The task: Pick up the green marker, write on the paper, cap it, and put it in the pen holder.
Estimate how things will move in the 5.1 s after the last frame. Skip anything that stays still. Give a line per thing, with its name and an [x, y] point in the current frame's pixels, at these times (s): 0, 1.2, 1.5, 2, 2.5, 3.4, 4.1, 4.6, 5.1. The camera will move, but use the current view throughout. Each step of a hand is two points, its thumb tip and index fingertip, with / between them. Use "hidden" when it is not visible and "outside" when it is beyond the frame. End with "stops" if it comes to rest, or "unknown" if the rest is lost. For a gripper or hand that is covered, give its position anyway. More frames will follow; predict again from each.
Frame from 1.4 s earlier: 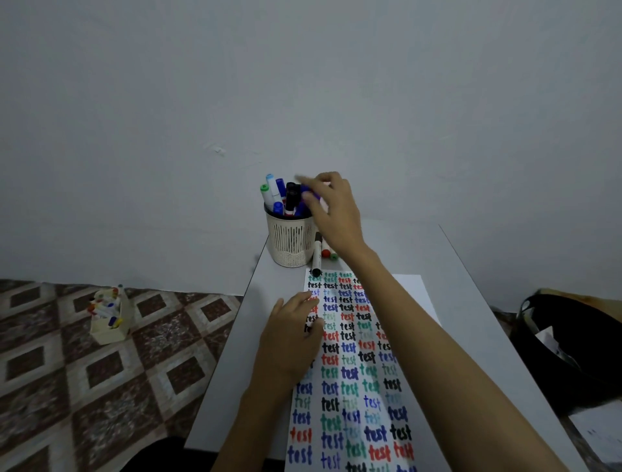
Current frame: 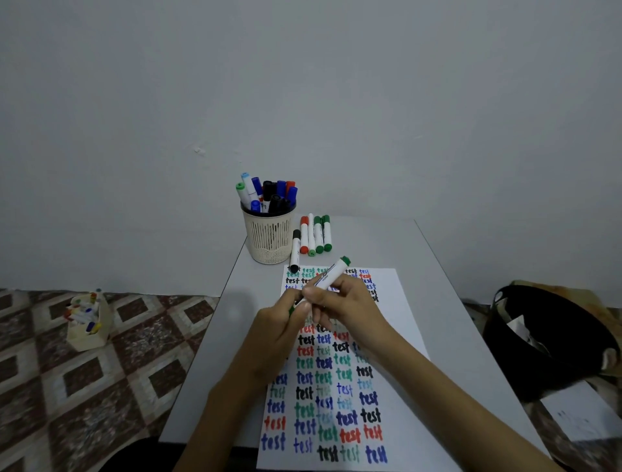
green whiteboard marker: [326, 280] [407, 275] [402, 279] [404, 278] [408, 278] [405, 277] [404, 277] [396, 271] [360, 295]
left hand: [308, 300]/[312, 303] [317, 321]/[311, 311] [318, 325]/[315, 316] [310, 326]/[316, 317] [311, 325]/[317, 315] [310, 326]/[317, 317] [309, 326]/[316, 316] [309, 314]/[313, 298] [313, 313]/[314, 298]
right hand: [304, 289]/[303, 294] [369, 277]/[389, 278] [372, 287]/[389, 286] [374, 289]/[388, 287] [379, 288]/[394, 286] [376, 289]/[390, 287] [377, 288]/[391, 286] [376, 272]/[378, 266] [350, 300]/[350, 290]

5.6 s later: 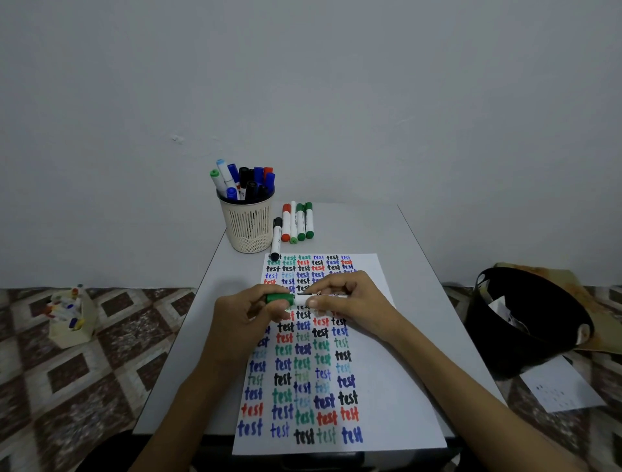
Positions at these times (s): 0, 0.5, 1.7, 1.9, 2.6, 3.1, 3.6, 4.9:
green whiteboard marker: [307, 300] [307, 295] [239, 187] [243, 193] stops
green whiteboard marker: [310, 220] [310, 220] [310, 220] [310, 220] [327, 215] [299, 272] [305, 282] [384, 266]
left hand: [290, 301]/[289, 287] [287, 295]/[290, 283] [281, 298]/[282, 281] [282, 297]/[281, 280] [285, 294]/[275, 266] [283, 284]/[276, 272] [296, 299]/[300, 294] [293, 310]/[301, 299]
right hand: [309, 300]/[306, 295] [299, 300]/[297, 294] [242, 175]/[243, 177] [302, 188]/[298, 178] [334, 214]/[337, 204] [310, 266]/[307, 262] [287, 289]/[293, 301] [350, 268]/[370, 272]

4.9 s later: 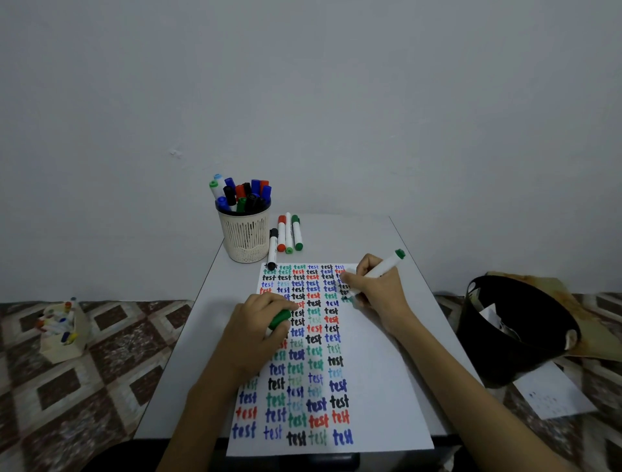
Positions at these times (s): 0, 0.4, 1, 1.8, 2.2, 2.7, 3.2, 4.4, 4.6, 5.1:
green whiteboard marker: [375, 273] [374, 277] [375, 277] [374, 276] [375, 276] [380, 274] [390, 274] [311, 303] [309, 308] [304, 313]
left hand: [289, 317]/[296, 306] [288, 316]/[297, 307] [288, 317]/[298, 308] [288, 317]/[298, 309] [288, 316]/[298, 308] [288, 317]/[298, 309] [288, 319]/[289, 295] [285, 306]/[291, 294] [286, 309]/[292, 299] [288, 310]/[293, 300]
right hand: [344, 276]/[362, 279] [346, 289]/[360, 285] [345, 289]/[359, 285] [345, 292]/[359, 288] [348, 288]/[362, 285] [353, 285]/[366, 283] [356, 276]/[374, 278] [318, 307]/[316, 296] [312, 311]/[308, 300] [307, 314]/[307, 313]

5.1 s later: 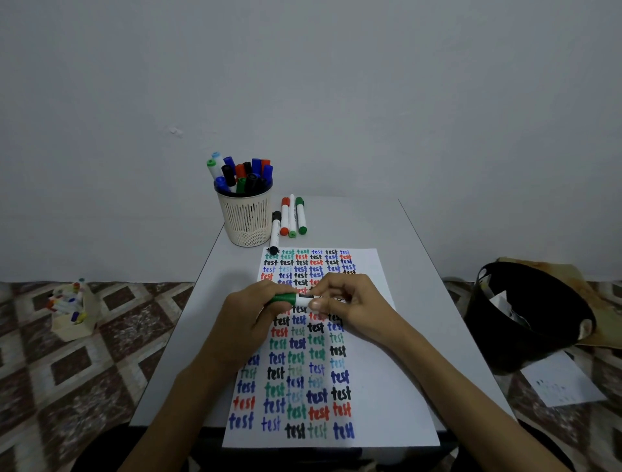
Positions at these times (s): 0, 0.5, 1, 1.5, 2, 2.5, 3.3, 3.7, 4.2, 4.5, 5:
green whiteboard marker: [306, 301] [309, 278] [253, 110] [247, 163] [251, 168] stops
green whiteboard marker: [301, 215] [301, 215] [301, 215] [302, 216] [302, 216] [320, 230] [300, 274] [362, 246] [385, 266] [384, 270] [379, 271]
left hand: [289, 297]/[295, 286] [286, 293]/[281, 266] [276, 291]/[273, 271] [276, 293]/[276, 275] [275, 294]/[275, 275] [284, 286]/[271, 255] [286, 289]/[298, 284] [283, 291]/[296, 270] [282, 317]/[299, 298] [283, 310]/[295, 299] [285, 309]/[296, 298]
right hand: [310, 301]/[310, 300] [305, 279]/[304, 267] [257, 112]/[268, 59] [233, 151]/[237, 160] [301, 236]/[301, 220] [328, 216]/[326, 222] [284, 283]/[290, 277] [345, 240]/[354, 243] [346, 269]/[367, 273] [355, 282]/[370, 278] [350, 285]/[363, 281]

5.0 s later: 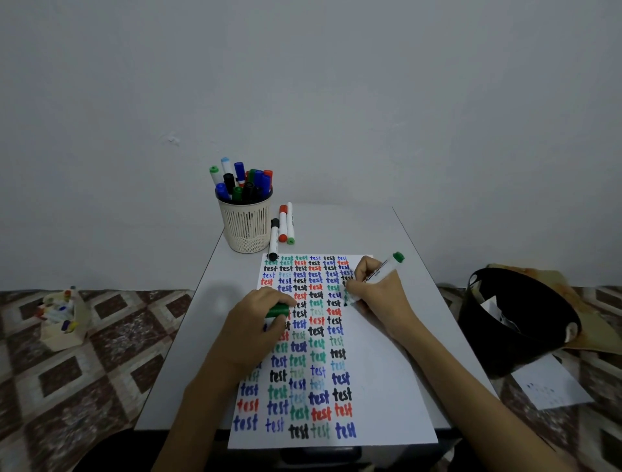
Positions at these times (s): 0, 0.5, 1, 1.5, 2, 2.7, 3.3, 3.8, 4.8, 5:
green whiteboard marker: [376, 275] [377, 275] [379, 276] [383, 275] [384, 275] [354, 278] [346, 286] [309, 303] [296, 277] [287, 195]
left hand: [286, 313]/[296, 303] [287, 313]/[296, 304] [287, 313]/[297, 305] [288, 313]/[297, 304] [288, 313]/[297, 305] [295, 307]/[295, 285] [291, 304]/[293, 287] [288, 310]/[288, 292] [268, 290]/[262, 261] [270, 297]/[260, 274]
right hand: [348, 290]/[361, 285] [348, 290]/[361, 286] [350, 291]/[361, 286] [351, 287]/[367, 285] [359, 285]/[372, 283] [344, 281]/[339, 274] [337, 291]/[337, 282] [313, 309]/[310, 296] [292, 278]/[288, 265] [278, 198]/[283, 156]

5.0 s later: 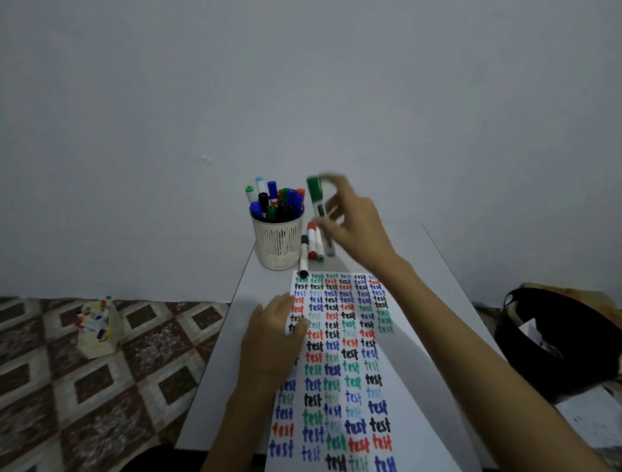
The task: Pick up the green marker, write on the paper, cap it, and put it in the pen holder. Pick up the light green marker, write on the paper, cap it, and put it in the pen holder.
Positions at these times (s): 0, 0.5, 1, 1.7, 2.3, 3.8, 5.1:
green whiteboard marker: [322, 215] [270, 180] [276, 200] stops
slim light green marker: [319, 243] [319, 243] [319, 243] [341, 238] [336, 295] [424, 294] [426, 294]
left hand: [304, 316]/[292, 292] [303, 314]/[293, 285] [304, 311]/[291, 285] [306, 319]/[293, 299] [316, 312]/[323, 306] [319, 329]/[327, 309] [318, 328]/[325, 312]
right hand: [313, 218]/[318, 177] [265, 176]/[270, 158] [322, 222]/[316, 213] [356, 241]/[356, 233] [346, 275]/[336, 272] [377, 307]/[399, 308] [385, 314]/[399, 310]

